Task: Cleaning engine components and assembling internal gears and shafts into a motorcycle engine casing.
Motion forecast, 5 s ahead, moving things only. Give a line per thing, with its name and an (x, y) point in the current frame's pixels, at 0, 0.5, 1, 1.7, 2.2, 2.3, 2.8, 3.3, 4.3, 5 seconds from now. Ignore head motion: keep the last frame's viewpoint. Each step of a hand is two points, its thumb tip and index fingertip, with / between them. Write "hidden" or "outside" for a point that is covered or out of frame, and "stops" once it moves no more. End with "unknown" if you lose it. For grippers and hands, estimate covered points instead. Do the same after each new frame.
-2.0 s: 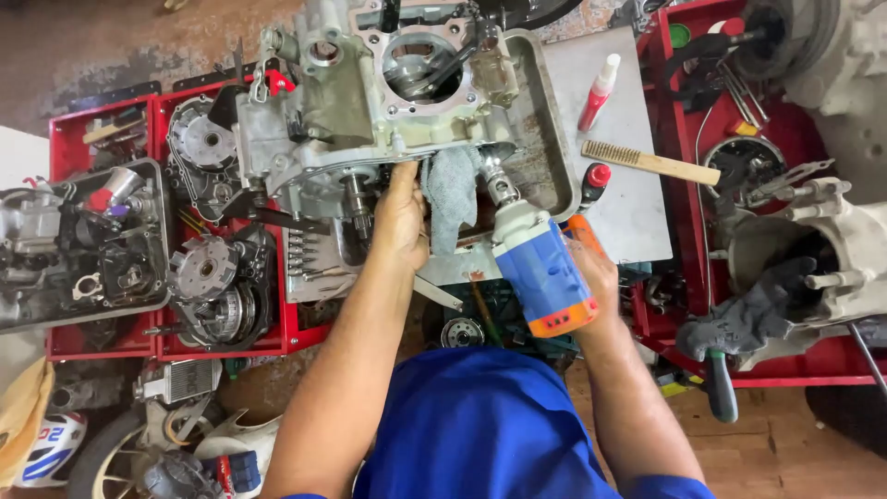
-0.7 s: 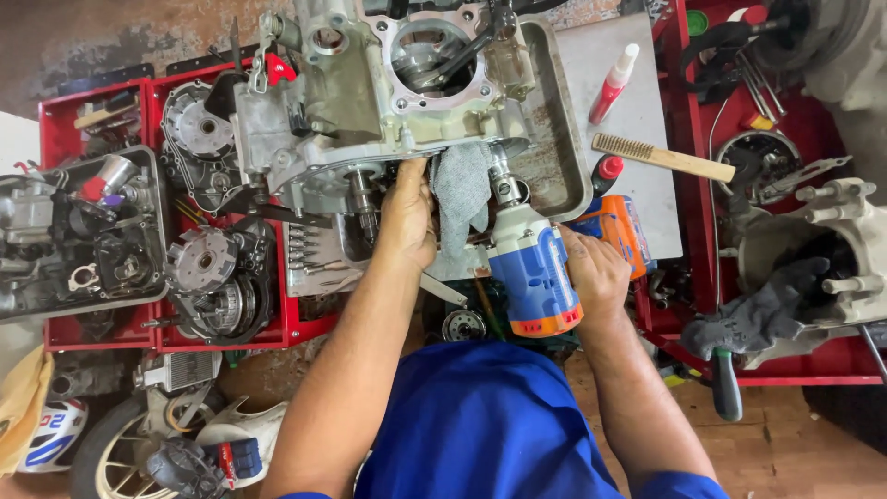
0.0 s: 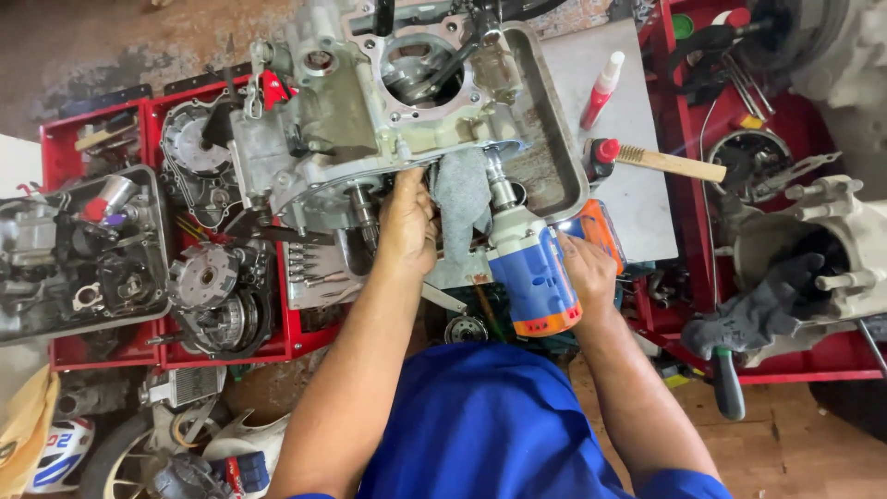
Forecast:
blue and orange impact wrench: (536, 272) (545, 282) (626, 276) (668, 197) (698, 190) stops
grey cleaning rag: (462, 198) (462, 198) (462, 198) (462, 198) (462, 198) (462, 198) (439, 192) (423, 221) (393, 345) (327, 358)
small steel nut: hidden hidden hidden hidden hidden hidden hidden hidden (503, 162) (581, 252)
left hand: (421, 158)/(418, 189) (435, 215)/(460, 218) (494, 178)/(511, 176) (476, 166)/(507, 161) (487, 193)/(510, 195) (475, 210)/(498, 209) (443, 220)/(465, 221) (430, 259)/(435, 228) (379, 348)/(386, 322) (300, 355)/(310, 334)
right hand: (551, 249)/(550, 233) (561, 258)/(554, 247) (602, 261)/(616, 239) (620, 212)/(649, 190) (523, 208)/(538, 192) (502, 177)/(513, 165) (499, 170)/(493, 164) (496, 167)/(499, 168) (493, 160)/(506, 153) (581, 261)/(589, 247)

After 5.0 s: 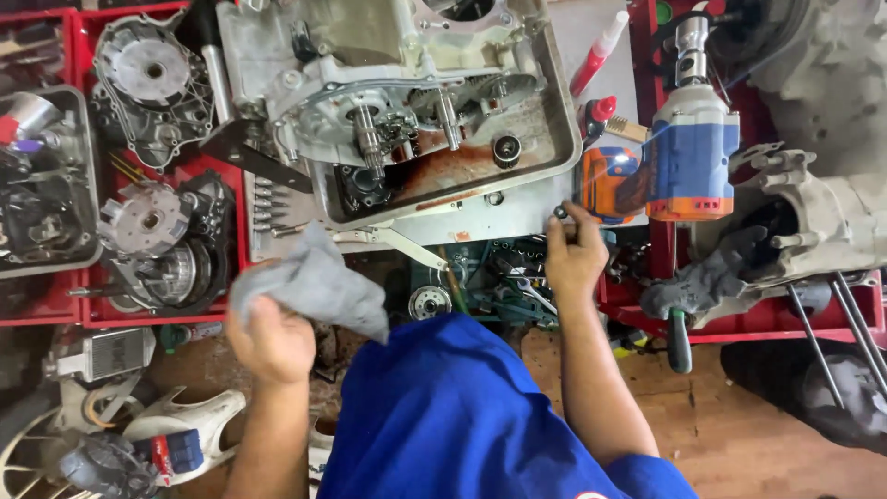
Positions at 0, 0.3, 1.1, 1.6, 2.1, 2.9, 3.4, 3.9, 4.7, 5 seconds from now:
grey cleaning rag: (313, 286) (286, 285) (189, 414) (172, 405) (143, 290) (401, 296) (527, 168) (503, 181) stops
small steel nut: (560, 212) (540, 227) (188, 210) (197, 178) hidden hidden hidden hidden hidden hidden
left hand: (277, 287)/(289, 265) (181, 299)/(190, 261) (185, 436)/(170, 427) (176, 427)/(160, 424) (169, 346)/(183, 303) (412, 332)/(441, 319) (278, 177)/(199, 124) (279, 153)/(198, 93) (271, 170)/(209, 102) (268, 171)/(203, 105)
right hand: (559, 221)/(568, 206) (537, 234)/(547, 221) (191, 217)/(185, 204) (205, 187)/(196, 167) (158, 298)/(176, 285) (421, 287)/(419, 259) (528, 106)/(553, 60) (510, 111)/(526, 76) (511, 119)/(528, 84) (516, 113)/(535, 76)

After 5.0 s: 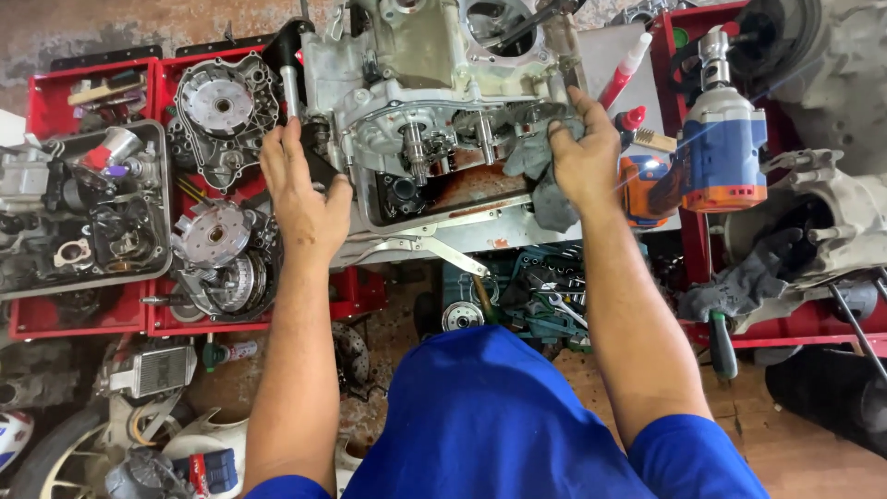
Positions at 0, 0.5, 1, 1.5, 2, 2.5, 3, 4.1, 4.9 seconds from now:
grey cleaning rag: (546, 183) (555, 246) (556, 226) (567, 226) (563, 230) (562, 238) (554, 249) (560, 307) (549, 303)
left hand: (338, 178)/(293, 120) (334, 180)/(293, 120) (329, 185)/(290, 121) (328, 189)/(293, 122) (323, 191)/(292, 120) (313, 197)/(292, 130) (333, 188)/(295, 132) (485, 165)/(483, 172) (480, 159)/(480, 170)
right hand: (557, 123)/(573, 91) (581, 199)/(601, 185) (578, 169)/(586, 164) (615, 134)/(598, 138) (614, 137)/(581, 140) (614, 150)/(587, 155) (610, 170)/(596, 179) (576, 276)/(584, 249) (557, 271)/(565, 241)

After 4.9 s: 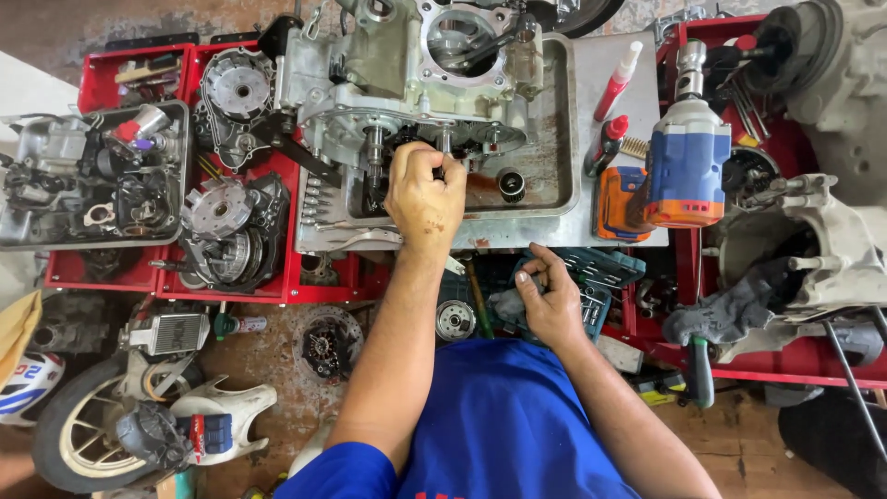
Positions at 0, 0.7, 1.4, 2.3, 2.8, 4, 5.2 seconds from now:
grey cleaning rag: (510, 305) (523, 309) (525, 303) (530, 322) (535, 327) (542, 325) (498, 321)
small dark steel gear: hidden hidden hidden (445, 148) (446, 148) (448, 168) (344, 286)
small metal pin: hidden hidden hidden (532, 281) (536, 283) (548, 288) (498, 278)
left hand: (445, 155)/(443, 166) (448, 183)/(449, 193) (458, 173)/(400, 148) (460, 150)/(431, 123) (461, 149)/(430, 122) (456, 171)/(429, 151) (370, 297)/(328, 270)
right hand: (521, 274)/(533, 245) (534, 276)/(545, 247) (535, 273)/(534, 264) (540, 288)/(539, 280) (546, 292)/(546, 286) (556, 295)/(555, 290) (506, 287)/(507, 278)

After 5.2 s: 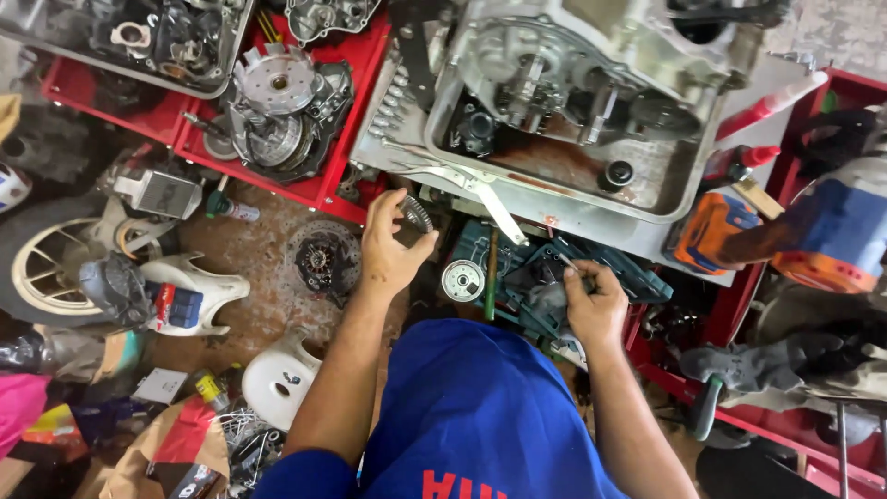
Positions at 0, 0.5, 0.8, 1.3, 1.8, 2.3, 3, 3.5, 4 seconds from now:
grey cleaning rag: (550, 302) (532, 282) (479, 254) (332, 185) (332, 143) (340, 169) (380, 231) (395, 248) (457, 287)
small dark steel gear: (413, 216) (358, 198) (344, 175) (251, 162) (253, 146) (240, 110) (262, 140) hidden hidden
small metal pin: (565, 261) (556, 236) (488, 212) (314, 144) (334, 90) hidden hidden hidden hidden
left hand: (434, 236)/(403, 194) (377, 217)/(348, 174) (363, 196)/(336, 153) (273, 177)/(236, 147) (274, 162)/(240, 131) (260, 131)/(232, 89) (280, 154)/(247, 125) (355, 215)/(351, 193) (430, 245)/(440, 242)
right hand: (570, 272)/(575, 264) (558, 245)/(565, 242) (491, 223)/(498, 216) (317, 149)/(323, 145) (328, 95)/(333, 96) (331, 131)/(343, 115) (371, 195)/(377, 186) (396, 204)/(402, 192) (456, 336)/(467, 259)

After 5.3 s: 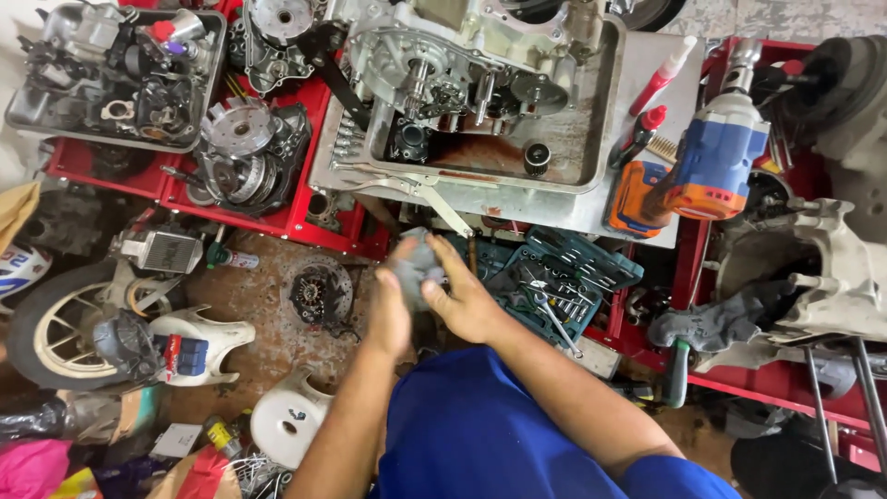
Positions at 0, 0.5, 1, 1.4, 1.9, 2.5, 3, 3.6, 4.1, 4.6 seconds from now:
grey cleaning rag: (417, 266) (458, 242) (461, 226) (465, 239) (461, 258) (461, 254) (464, 239) (445, 251) (428, 302) (310, 250)
left hand: (385, 260)/(431, 240) (395, 260)/(457, 246) (401, 269)/(455, 235) (399, 286)/(430, 215) (388, 282)/(419, 210) (450, 336)/(432, 233) (457, 329)/(439, 234) (382, 257)/(399, 227) (431, 274)/(414, 285) (294, 225)/(298, 242)
right hand: (424, 282)/(428, 236) (496, 218)/(472, 236) (490, 208)/(468, 215) (468, 233)/(459, 230) (479, 229)/(465, 229) (469, 207)/(457, 228) (476, 213)/(465, 221) (451, 248)/(447, 214) (428, 338)/(431, 293) (512, 322)/(519, 308)

